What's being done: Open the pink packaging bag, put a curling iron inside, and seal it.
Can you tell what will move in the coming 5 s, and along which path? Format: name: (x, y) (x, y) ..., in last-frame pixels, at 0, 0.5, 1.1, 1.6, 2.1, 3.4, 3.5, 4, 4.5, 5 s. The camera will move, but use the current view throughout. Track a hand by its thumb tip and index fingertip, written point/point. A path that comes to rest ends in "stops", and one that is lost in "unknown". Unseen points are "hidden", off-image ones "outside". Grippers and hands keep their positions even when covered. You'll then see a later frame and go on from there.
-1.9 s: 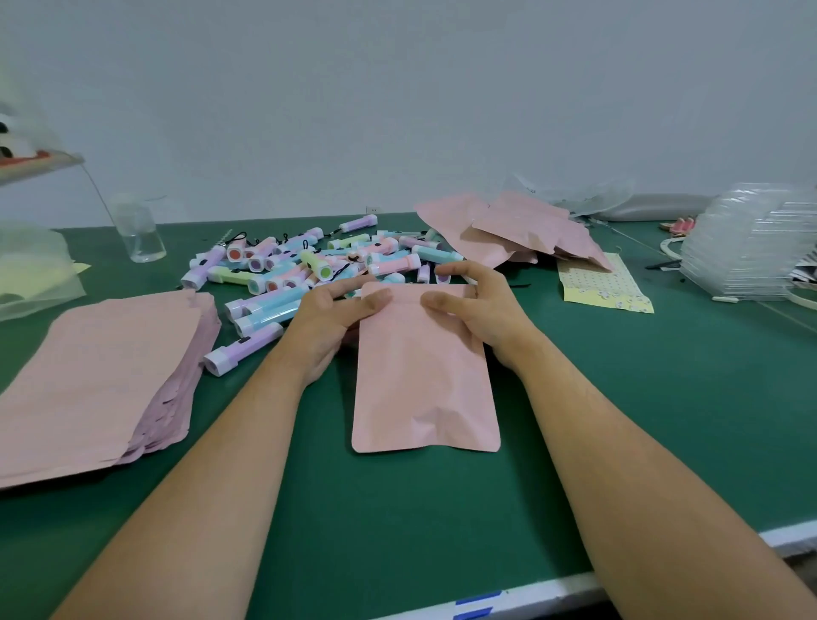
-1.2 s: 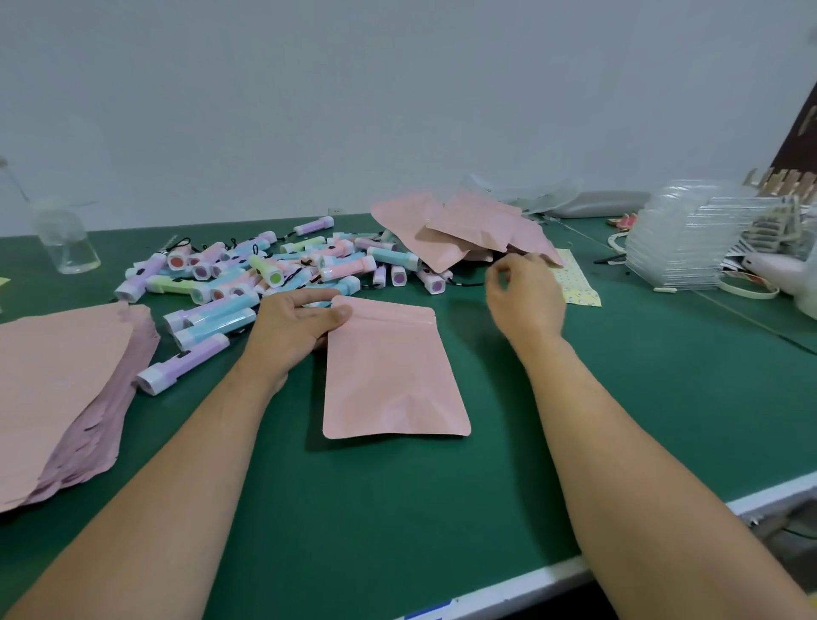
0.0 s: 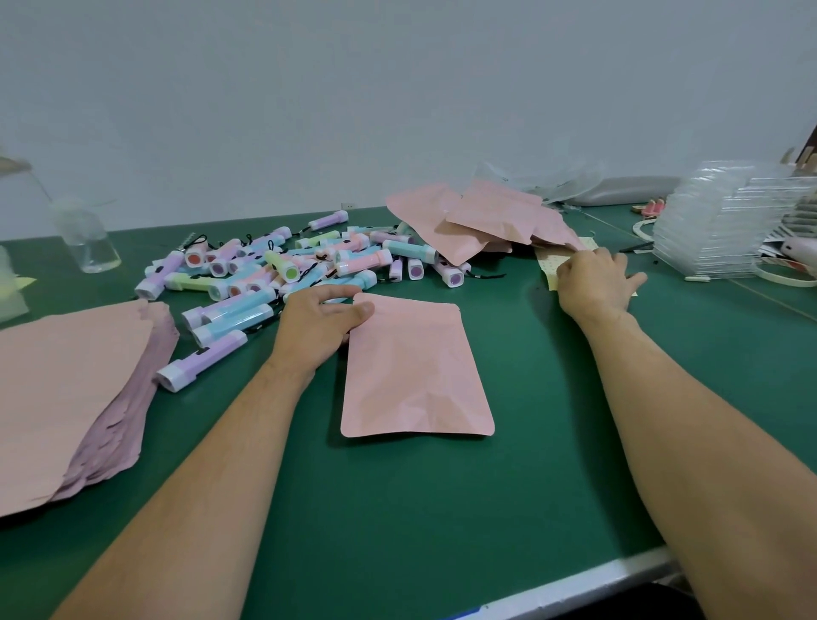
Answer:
pink packaging bag: (414, 368) (386, 350) (379, 346) (385, 341) (387, 338) (367, 302) (356, 293) (348, 239) (403, 259) (406, 242)
tiny white sticker: hidden hidden hidden hidden hidden hidden hidden (331, 225) (390, 242) (405, 220)
left hand: (371, 305)/(361, 290) (373, 296)/(319, 264) (379, 306)/(331, 256) (377, 304)/(367, 313) (376, 289)/(377, 317) (355, 278)/(352, 277) (344, 271)/(338, 269) (365, 277)/(359, 267) (404, 318)/(390, 301) (374, 275)/(362, 270)
right hand: (577, 271)/(577, 275) (386, 317)/(393, 331) (389, 340)/(388, 343) (399, 311)/(395, 327) (386, 295)/(375, 305) (410, 273)/(415, 280) (397, 305)/(408, 316) (396, 292)/(394, 293) (426, 245)/(421, 254) (453, 234)/(456, 255)

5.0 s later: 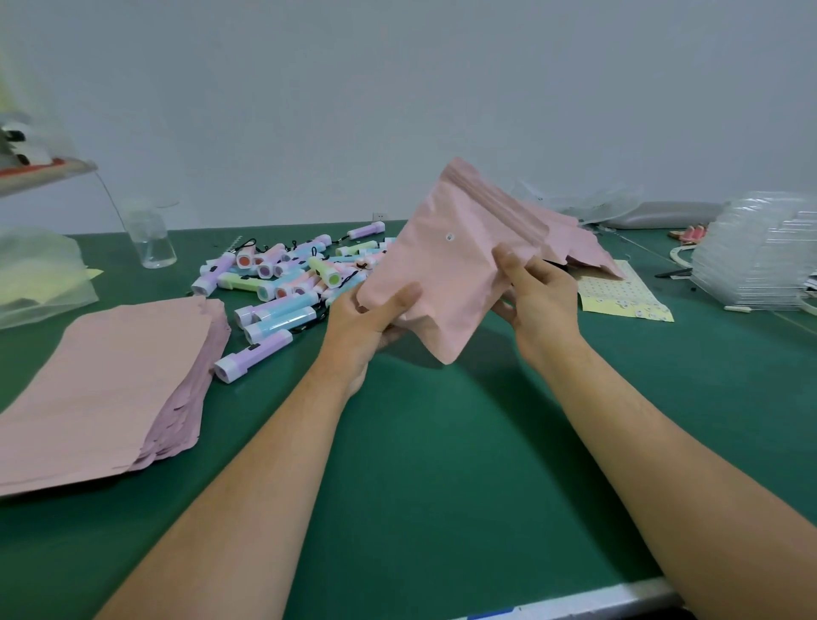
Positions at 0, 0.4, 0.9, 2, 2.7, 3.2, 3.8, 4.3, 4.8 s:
pink packaging bag: (452, 258) (448, 259) (447, 249) (496, 214) (507, 237) stops
pink packaging bag: (102, 389) (102, 389) (102, 389) (102, 389) (102, 389) (102, 389) (69, 401) (264, 209) (364, 309)
lilac mini curling iron: (480, 283) (480, 283) (480, 283) (480, 283) (480, 283) (480, 283) (480, 283) (477, 285) (471, 337)
left hand: (419, 287)/(404, 281) (432, 299)/(425, 292) (422, 298)/(417, 296) (377, 278)/(379, 268) (359, 281)/(372, 269) (234, 314)/(184, 283) (212, 320)/(189, 305) (182, 191)/(163, 155) (292, 279)/(307, 267)
right hand: (494, 252)/(497, 272) (490, 253)/(493, 261) (482, 261)/(486, 259) (509, 235)/(501, 251) (480, 278)/(485, 302) (463, 305)/(488, 282) (468, 303)/(494, 272) (486, 290)/(499, 284) (460, 302)/(482, 331)

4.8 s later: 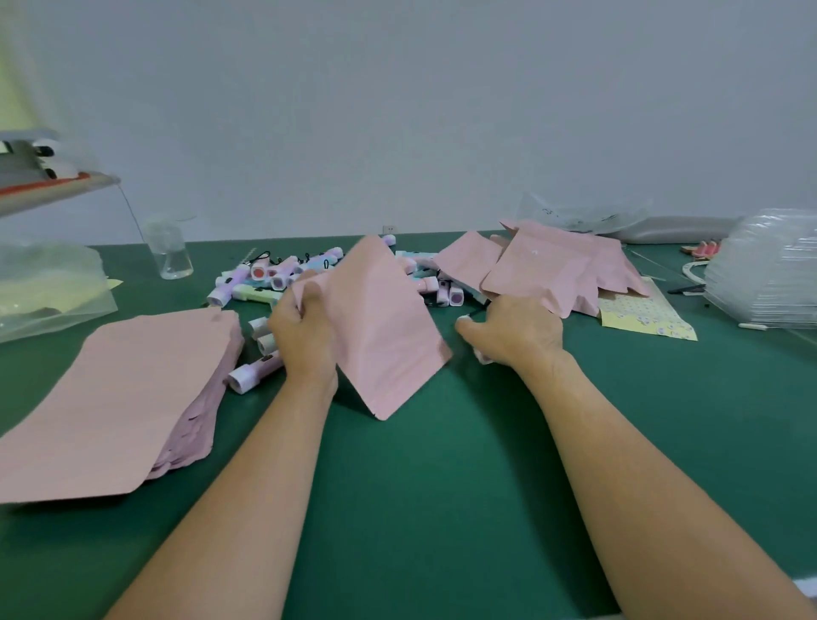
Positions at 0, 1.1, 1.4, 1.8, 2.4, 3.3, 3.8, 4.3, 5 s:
pink packaging bag: (377, 322) (445, 289) (398, 263) (326, 237) (351, 258) (401, 273) (399, 272) (390, 268) (382, 283)
lilac mini curling iron: (483, 352) (414, 344) (387, 341) stops
left hand: (307, 292)/(321, 280) (395, 314)/(401, 317) (378, 282)/(389, 288) (388, 258)/(388, 262) (410, 286)/(411, 290) (368, 304)/(372, 284) (386, 297)/(397, 261) (393, 296)/(406, 315) (348, 300)/(336, 253)
right hand: (471, 315)/(493, 345) (525, 257)/(507, 266) (497, 258)/(521, 241) (394, 278)/(392, 282) (415, 294)/(424, 305) (448, 311)/(454, 324) (406, 290)/(425, 312) (406, 294)/(427, 322) (433, 309)/(439, 323)

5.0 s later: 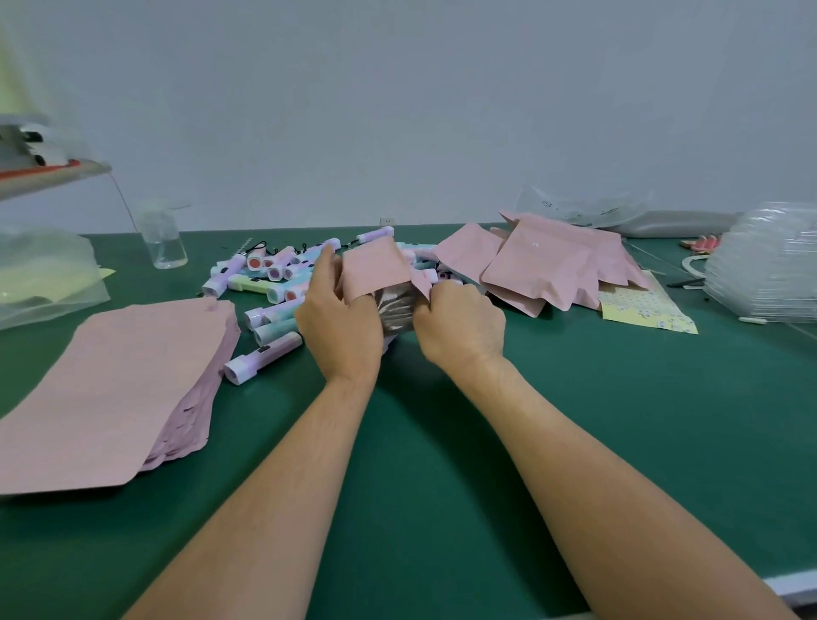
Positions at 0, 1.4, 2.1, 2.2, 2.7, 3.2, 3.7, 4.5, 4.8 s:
pink packaging bag: (382, 272) (395, 243) (416, 242) (415, 242) (373, 283) (313, 283) (308, 289) (315, 290) (314, 289)
lilac mini curling iron: (388, 331) (388, 331) (388, 331) (388, 331) (388, 331) (388, 331) (402, 315) (457, 290) (463, 282)
left hand: (346, 291)/(334, 243) (359, 296)/(379, 284) (425, 295)/(379, 268) (432, 291)/(396, 269) (401, 249)/(425, 267) (297, 242)/(340, 257) (275, 251)/(320, 257) (292, 255)/(326, 261) (292, 255)/(328, 260)
right hand: (432, 300)/(439, 314) (441, 273)/(439, 300) (440, 276)/(450, 310) (436, 278)/(447, 309) (423, 322)/(433, 324) (421, 346)/(386, 307) (412, 321)/(410, 283) (502, 230)/(446, 256) (474, 250)/(441, 264)

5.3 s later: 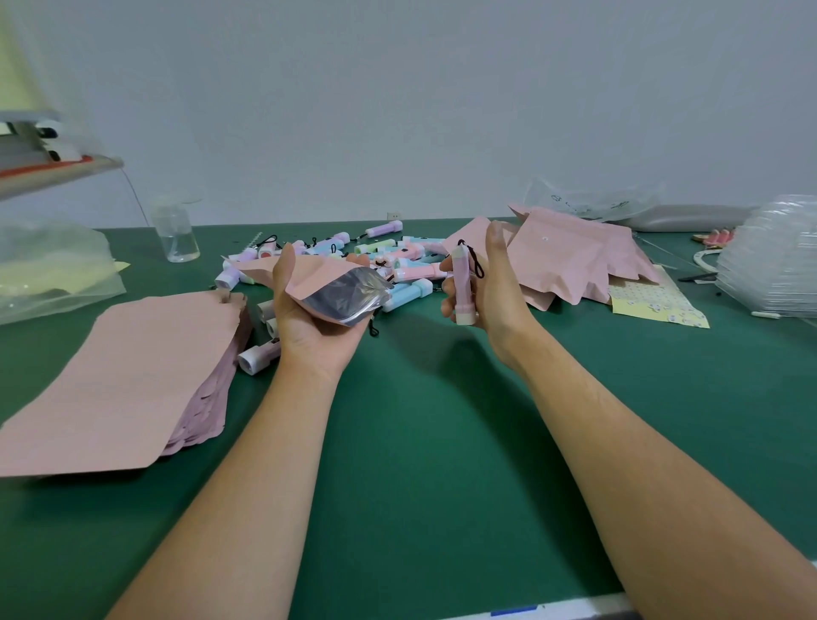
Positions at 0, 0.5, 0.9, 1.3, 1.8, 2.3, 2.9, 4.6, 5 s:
lilac mini curling iron: (463, 284) (440, 292) (437, 296) (447, 293) (443, 308) (433, 298) (363, 287) hidden hidden
left hand: (305, 248)/(339, 253) (302, 247)/(337, 253) (299, 246)/(337, 252) (301, 246)/(338, 251) (289, 245)/(333, 250) stops
right hand: (495, 225)/(440, 273) (444, 253)/(423, 270) (433, 258)/(433, 289) (449, 262)/(435, 250) (433, 275)/(426, 265) (441, 267)/(435, 259) (392, 264)/(397, 259) (353, 331)/(375, 332) (329, 340)/(350, 309)

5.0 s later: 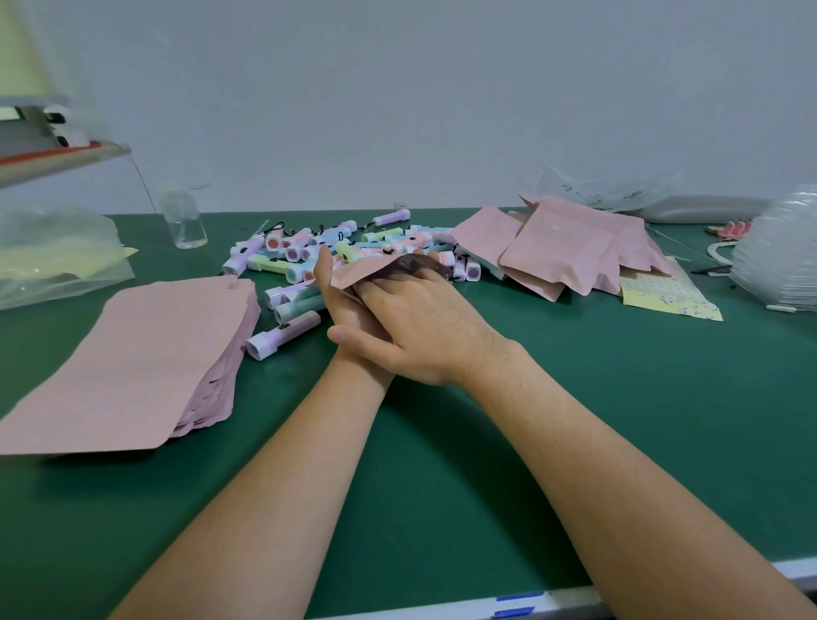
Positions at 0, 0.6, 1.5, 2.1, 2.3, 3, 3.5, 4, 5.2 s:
pink packaging bag: hidden (373, 263) (379, 253) (425, 226) (441, 242) (437, 338) (424, 360) (427, 367) (440, 371)
right hand: (337, 326)/(358, 296) (451, 272)/(451, 237) (442, 248)/(451, 252) (485, 220)/(490, 234) (507, 195)/(510, 227) (470, 269)/(470, 283) (441, 288)/(442, 277) (437, 295)/(445, 260) (452, 302)/(457, 279)

